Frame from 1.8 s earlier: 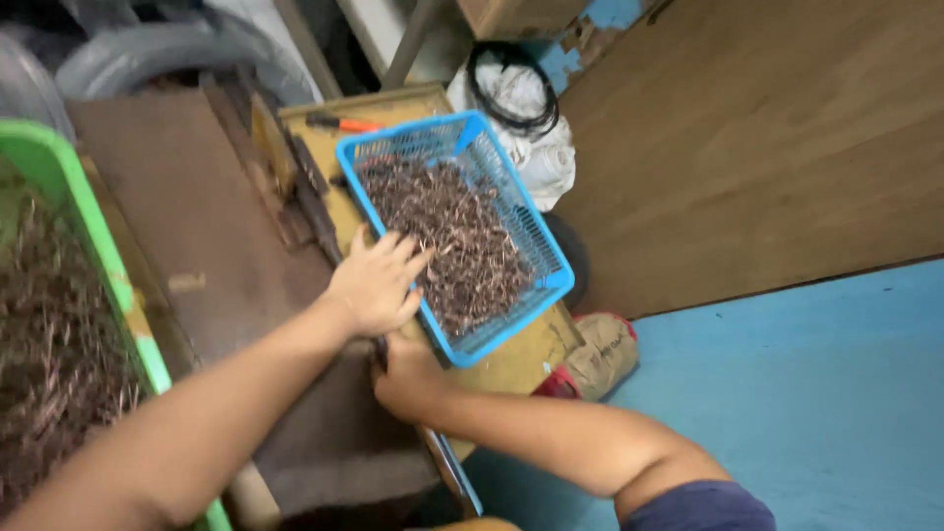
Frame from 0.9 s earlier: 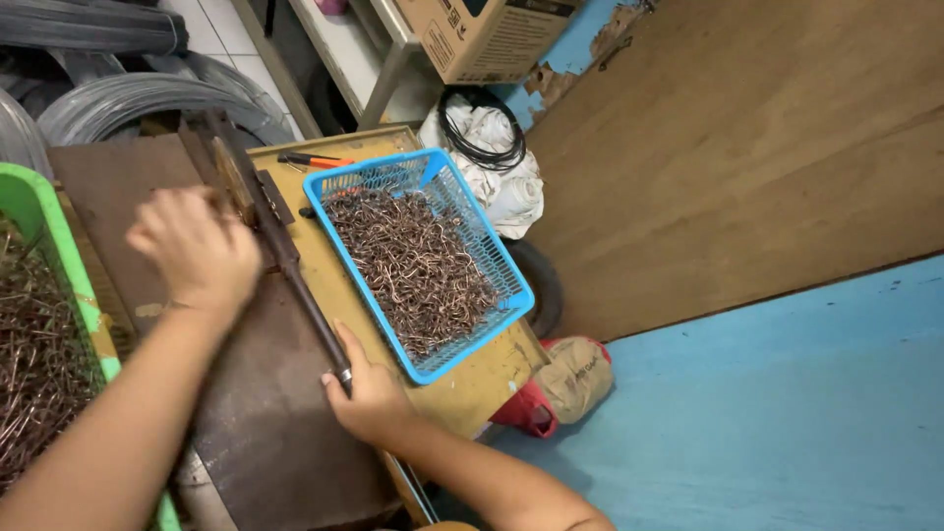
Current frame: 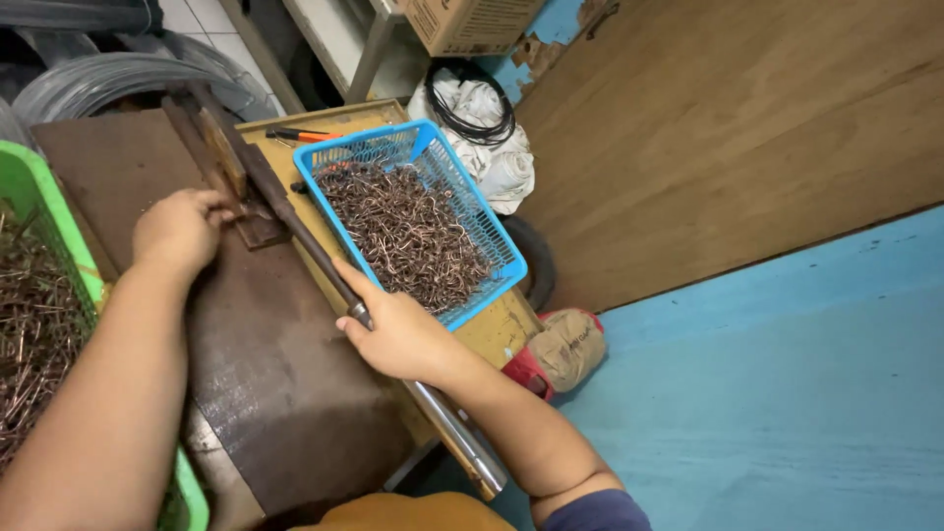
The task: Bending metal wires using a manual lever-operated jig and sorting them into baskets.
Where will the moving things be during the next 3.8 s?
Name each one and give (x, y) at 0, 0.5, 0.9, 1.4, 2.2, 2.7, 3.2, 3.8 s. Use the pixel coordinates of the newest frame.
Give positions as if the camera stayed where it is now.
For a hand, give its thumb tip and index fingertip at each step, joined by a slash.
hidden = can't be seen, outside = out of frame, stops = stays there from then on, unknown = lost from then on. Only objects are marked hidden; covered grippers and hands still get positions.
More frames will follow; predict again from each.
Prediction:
metal jig lever with chrome pipe handle: (342, 289) (332, 322) (331, 324) (332, 323) (336, 325) stops
hooked copper wire piece: (239, 212) (207, 321) (274, 266) hidden hidden hidden hidden hidden
hooked copper wire piece: hidden hidden hidden hidden hidden outside outside (21, 344)
left hand: (224, 219)/(229, 215) (170, 326)/(171, 320) (247, 277)/(240, 258) unknown
right hand: (350, 324)/(338, 262) (338, 357)/(337, 299) (337, 359)/(338, 301) (333, 361)/(332, 308) (343, 360)/(340, 305) (349, 357)/(344, 304) stops

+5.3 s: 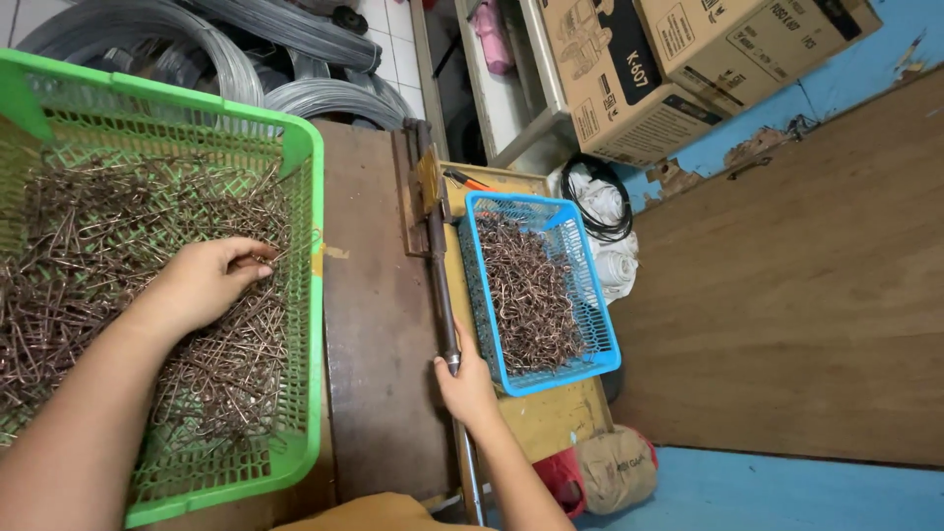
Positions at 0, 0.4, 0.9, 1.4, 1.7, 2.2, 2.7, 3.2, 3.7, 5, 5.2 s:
metal jig lever with chrome pipe handle: (447, 332) (448, 333) (446, 339) (446, 331) (465, 320) (483, 306) (474, 310) (463, 316) (456, 324) (457, 334) (455, 337)
hooked copper wire piece: (271, 258) (279, 257) (342, 245) (368, 209) (386, 202) (397, 199) (407, 205) (411, 204) (413, 206) stops
left hand: (260, 276)/(267, 258) (263, 272)/(273, 258) (308, 269)/(318, 255) (343, 224)/(352, 220) (374, 207)/(375, 208) (375, 201)/(381, 200) (399, 208)/(401, 198) (406, 204)/(404, 189) (408, 205)/(402, 191) (518, 335)/(525, 289) (516, 333)/(525, 289)
right hand: (442, 364)/(456, 318) (443, 365)/(466, 312) (438, 373)/(460, 315) (440, 365)/(454, 309) (459, 360)/(469, 297) (479, 344)/(487, 278) (467, 350)/(478, 286) (457, 358)/(468, 297) (451, 360)/(464, 301) (442, 354)/(449, 360) (440, 353)/(447, 352)

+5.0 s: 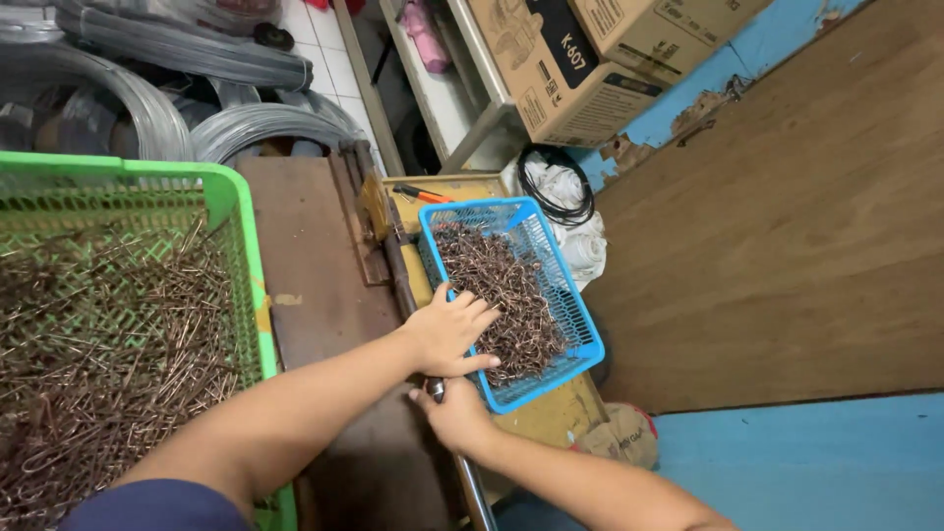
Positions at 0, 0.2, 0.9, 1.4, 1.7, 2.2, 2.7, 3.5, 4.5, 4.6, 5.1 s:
right hand: (418, 395)/(427, 401) (416, 395)/(424, 391) (411, 390)/(419, 391) (413, 391)/(421, 398) (410, 392)/(423, 411) (412, 391)/(424, 411) (422, 393)/(425, 384) (421, 399)/(427, 384) (414, 388)/(422, 384) (416, 390)/(421, 384) (412, 398)/(426, 376)

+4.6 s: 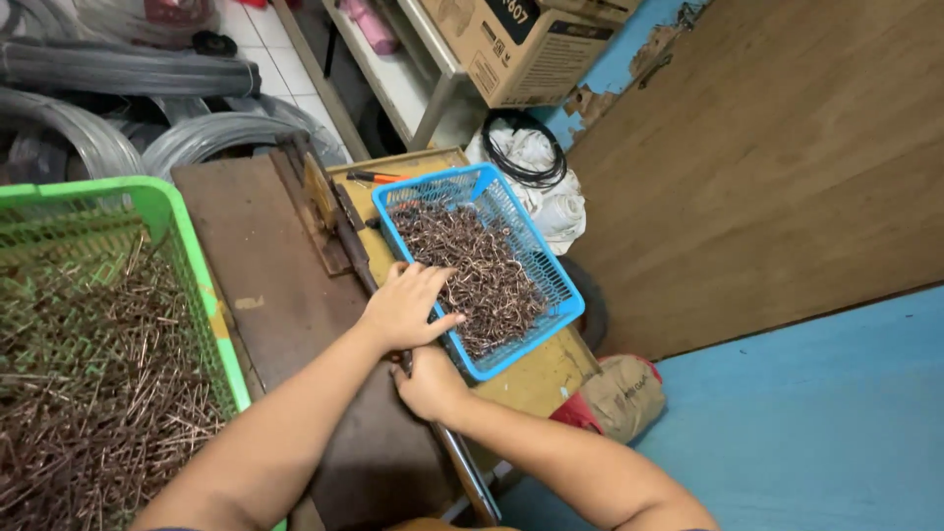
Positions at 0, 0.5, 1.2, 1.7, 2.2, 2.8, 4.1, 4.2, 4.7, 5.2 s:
metal jig lever with chrome pipe handle: (401, 354) (406, 360) (396, 338) (403, 330) (408, 292) (399, 340) stops
hooked copper wire piece: (325, 235) (325, 235) (308, 225) (311, 229) (326, 270) (221, 320) hidden hidden hidden hidden
left hand: (462, 320)/(452, 270) (453, 317)/(450, 279) (301, 225)/(301, 224) (306, 226)/(309, 225) (305, 267)/(315, 258) (203, 332)/(186, 339) (147, 328)/(89, 290) (172, 368)/(118, 338) (184, 367)/(123, 334) (176, 382)/(148, 386)
right hand: (396, 368)/(402, 361) (391, 376)/(403, 352) (384, 371)/(390, 314) (409, 370)/(408, 310) (407, 338)/(410, 266) (397, 369)/(401, 325) (401, 370)/(404, 328) (401, 371)/(404, 329) (406, 372)/(409, 333) (404, 372)/(408, 336)

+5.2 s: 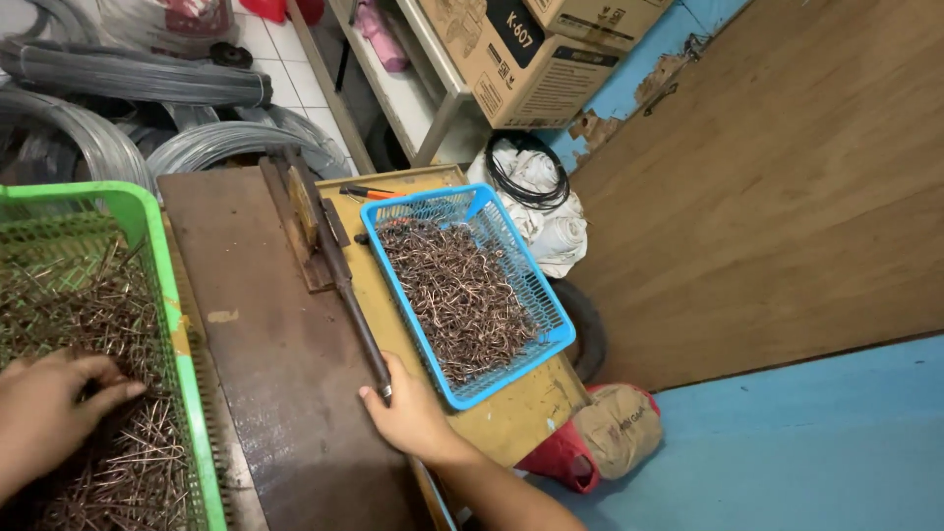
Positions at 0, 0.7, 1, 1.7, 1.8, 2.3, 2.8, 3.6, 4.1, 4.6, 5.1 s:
metal jig lever with chrome pipe handle: (373, 358) (372, 363) (370, 363) (372, 365) (372, 366) (373, 364) (373, 365) (374, 363) (372, 363) (372, 372) (376, 335)
hooked copper wire piece: hidden (81, 342) (63, 345) (14, 344) (21, 345) (31, 342) (61, 346) outside (56, 343) (86, 302) (254, 262)
left hand: (137, 389)/(109, 392) (67, 358)/(83, 339) (50, 348)/(61, 344) (33, 376)/(12, 281) (39, 373)/(27, 282) (22, 336)/(57, 325) (51, 359)/(47, 339) (4, 335)/outside (39, 354)/outside (65, 320)/(72, 305) (242, 280)/(244, 275)
right hand: (369, 393)/(377, 355) (366, 398)/(375, 361) (367, 400)/(376, 361) (367, 400)/(381, 363) (367, 400)/(377, 364) (369, 398)/(382, 362) (368, 399)/(380, 365) (370, 399)/(382, 363) (367, 399)/(380, 365) (367, 411)/(391, 344) (374, 380)/(376, 313)

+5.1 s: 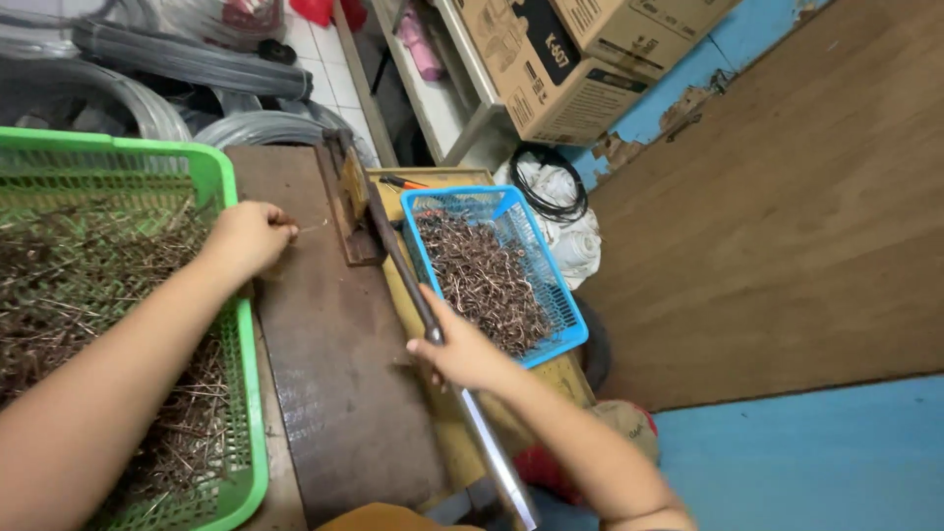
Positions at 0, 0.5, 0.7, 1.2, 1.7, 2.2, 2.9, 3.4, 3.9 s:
metal jig lever with chrome pipe handle: (420, 305) (436, 245) (441, 247) (436, 260) (423, 286) (412, 312) (415, 308) (413, 311) (407, 315)
hooked copper wire piece: (308, 229) (337, 211) (338, 211) (335, 209) (342, 205) (340, 200) (344, 205) stops
left hand: (296, 243)/(297, 240) (320, 215)/(322, 213) (323, 211)/(324, 206) (319, 209)/(316, 207) (336, 200)/(330, 200) (338, 195)/(330, 191) (336, 205)/(333, 207) (338, 211)/(340, 207) (342, 209)/(343, 206)
right hand: (415, 346)/(422, 286) (434, 278)/(439, 230) (436, 279)/(441, 229) (429, 298)/(435, 243) (414, 329)/(426, 264) (403, 344)/(412, 293) (404, 342)/(414, 289) (403, 349)/(414, 291) (401, 349)/(410, 301)

